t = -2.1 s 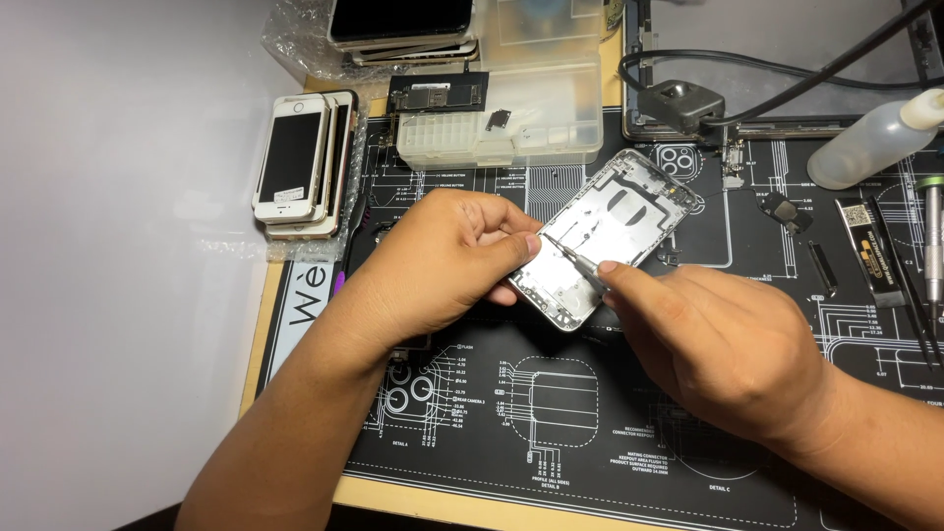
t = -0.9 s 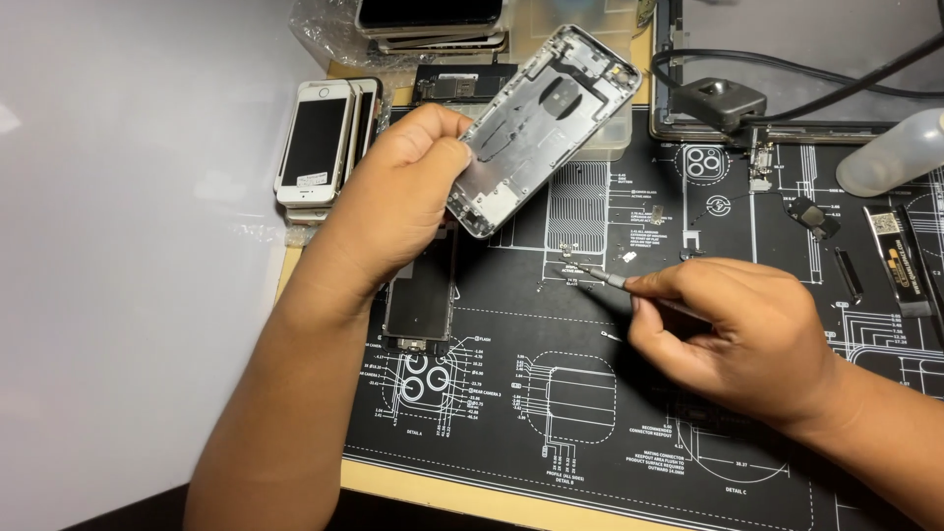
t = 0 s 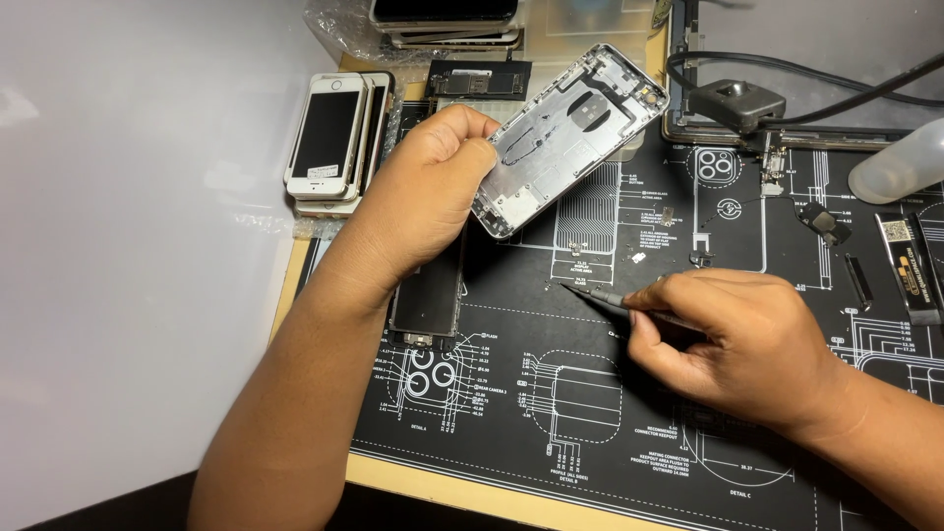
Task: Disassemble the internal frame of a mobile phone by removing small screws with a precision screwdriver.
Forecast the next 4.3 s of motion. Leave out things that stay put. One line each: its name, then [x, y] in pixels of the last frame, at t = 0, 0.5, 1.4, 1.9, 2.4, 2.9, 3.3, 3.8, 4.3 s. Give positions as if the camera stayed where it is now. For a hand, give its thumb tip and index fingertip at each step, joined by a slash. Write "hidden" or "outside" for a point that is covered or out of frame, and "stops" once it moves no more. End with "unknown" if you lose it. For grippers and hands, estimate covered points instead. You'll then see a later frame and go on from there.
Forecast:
silver phone housing: [563, 140] [568, 146] [571, 150] [573, 151] [573, 148] [574, 151] [573, 151] [581, 147] [641, 119]
silver precision screwdriver with red cap: [656, 313] [651, 318] [652, 318] [640, 321] [637, 363] [614, 381] [619, 379] [614, 367] [651, 351]
left hand: [485, 155]/[512, 154] [486, 159]/[515, 157] [490, 158]/[517, 159] [491, 159]/[520, 159] [490, 156]/[517, 157] [493, 158]/[517, 161] [492, 158]/[518, 160] [502, 155]/[522, 157] [532, 171]/[542, 146]
right hand: [629, 319]/[642, 314] [632, 320]/[643, 315] [632, 316]/[640, 306] [623, 328]/[624, 298] [615, 370]/[610, 361] [599, 386]/[596, 396] [603, 383]/[600, 393] [617, 367]/[595, 369] [645, 370]/[647, 345]

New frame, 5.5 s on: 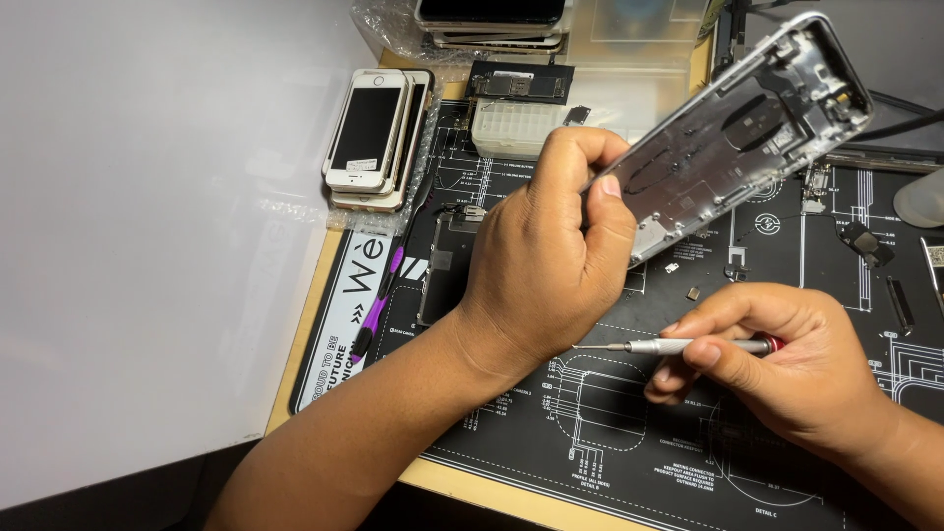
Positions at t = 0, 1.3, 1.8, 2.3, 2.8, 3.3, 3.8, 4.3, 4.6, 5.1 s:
silver phone housing: [729, 142] [603, 89] [609, 79] [658, 146] [656, 203] [672, 214] stops
silver precision screwdriver with red cap: [681, 347] [655, 332] [684, 321] [741, 307] [732, 302] [703, 297] [698, 296] [692, 297] stops
left hand: [605, 189]/[612, 156] [511, 117]/[520, 98] [515, 119]/[548, 85] [588, 140]/[615, 117] [604, 197]/[643, 175] [629, 197]/[651, 200] stops
right hand: [690, 347]/[671, 344] [631, 328]/[635, 352] [686, 327]/[686, 316] [744, 331]/[764, 310] [717, 322]/[743, 300] [691, 315]/[710, 298] [691, 312]/[704, 302] [686, 312]/[698, 301] [682, 310]/[698, 300] [684, 317]/[690, 301]

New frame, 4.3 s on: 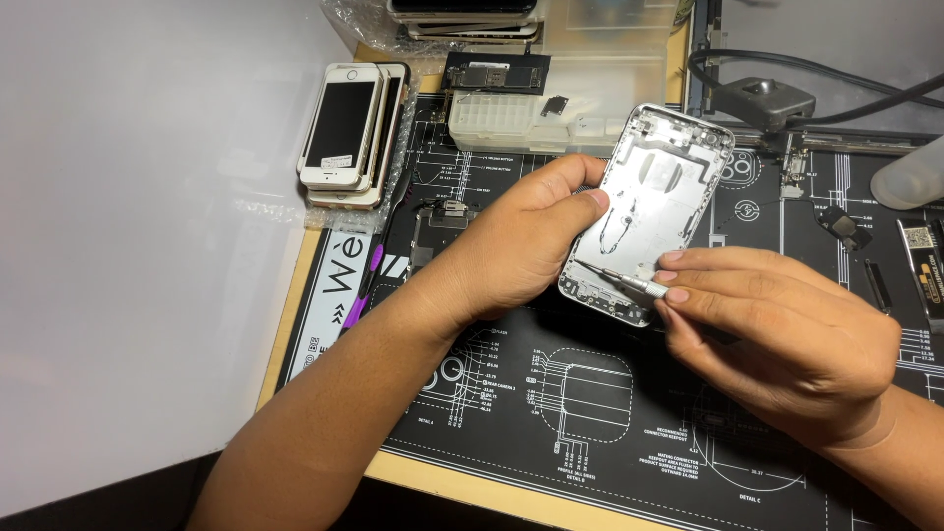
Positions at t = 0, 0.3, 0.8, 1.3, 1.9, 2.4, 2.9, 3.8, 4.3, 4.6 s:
silver precision screwdriver with red cap: [667, 294] [666, 293] [661, 292] [677, 304] stops
left hand: [601, 197]/[624, 203] [604, 197]/[624, 205] [597, 195]/[625, 203] [598, 199]/[626, 197] [599, 199]/[626, 201] [609, 204]/[633, 200] [610, 210]/[638, 205] [607, 205]/[637, 208] [618, 206]/[645, 193] [628, 201]/[652, 176]
right hand: [661, 308]/[672, 298] [657, 307]/[672, 296] [660, 313]/[665, 297] [662, 313]/[676, 272] [667, 320]/[683, 276] [670, 321]/[700, 283] [686, 304]/[708, 269] [668, 327]/[691, 285] [678, 314]/[686, 284] [670, 322]/[694, 289]

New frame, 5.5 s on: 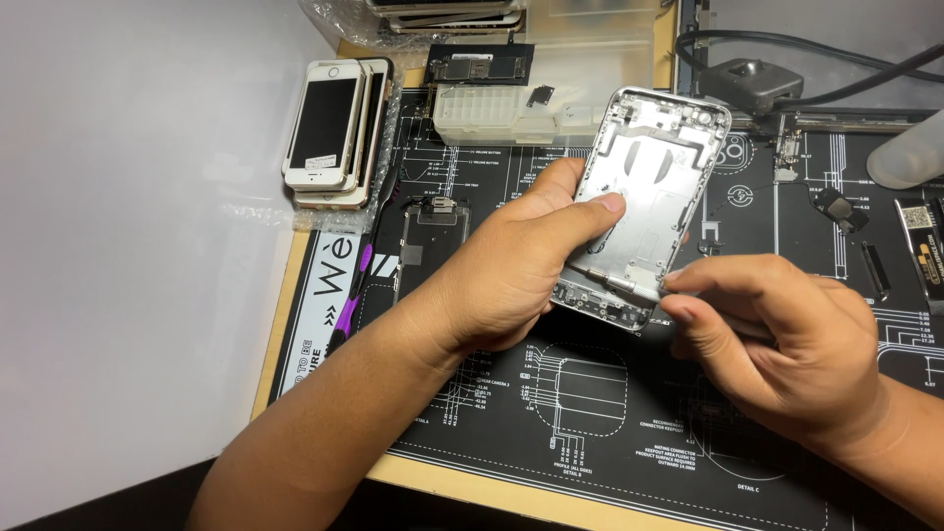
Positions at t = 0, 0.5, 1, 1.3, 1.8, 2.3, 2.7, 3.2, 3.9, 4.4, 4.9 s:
silver phone housing: [642, 209] [644, 211] [651, 206] [652, 202] [646, 199] [640, 186] [642, 173] [635, 175] [649, 180] [578, 326] [579, 368]
silver precision screwdriver with red cap: [670, 301] [673, 302] [674, 301] [674, 299] [672, 298] [714, 283] [781, 266] [850, 219] [912, 248] [828, 300] [749, 327]
left hand: [615, 199]/[637, 167] [619, 204]/[639, 176] [619, 199]/[641, 174] [614, 193]/[639, 167] [608, 192]/[636, 171] [592, 194]/[629, 154] [587, 171]/[567, 160] [589, 172]/[570, 160] [606, 180]/[634, 165] [592, 325]/[615, 262] [554, 362]/[572, 353]
right hand: [675, 305]/[683, 284] [686, 301]/[686, 278] [678, 302]/[689, 284] [676, 293]/[682, 293] [677, 294]/[685, 289] [724, 291]/[741, 274] [801, 289]/[850, 244] [839, 259]/[822, 196] [744, 259]/[846, 286] [699, 311]/[799, 337] [649, 344]/[739, 353]

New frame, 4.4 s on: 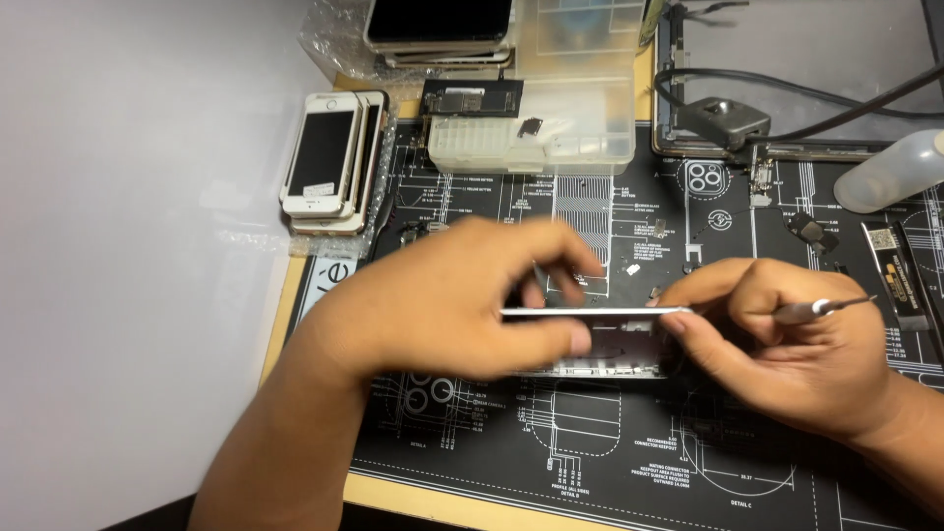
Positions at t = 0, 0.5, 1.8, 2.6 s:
silver phone housing: [568, 339] [569, 380] [604, 389] [606, 393]
silver precision screwdriver with red cap: [797, 311] [727, 338] [834, 233] [677, 379]
left hand: [580, 338]/[601, 278] [545, 376]/[562, 367] [581, 403]/[575, 363] [569, 393]/[584, 367]
right hand: [680, 324]/[773, 346] [635, 356]/[719, 362] [894, 301]/[809, 258] [687, 390]/[734, 323]

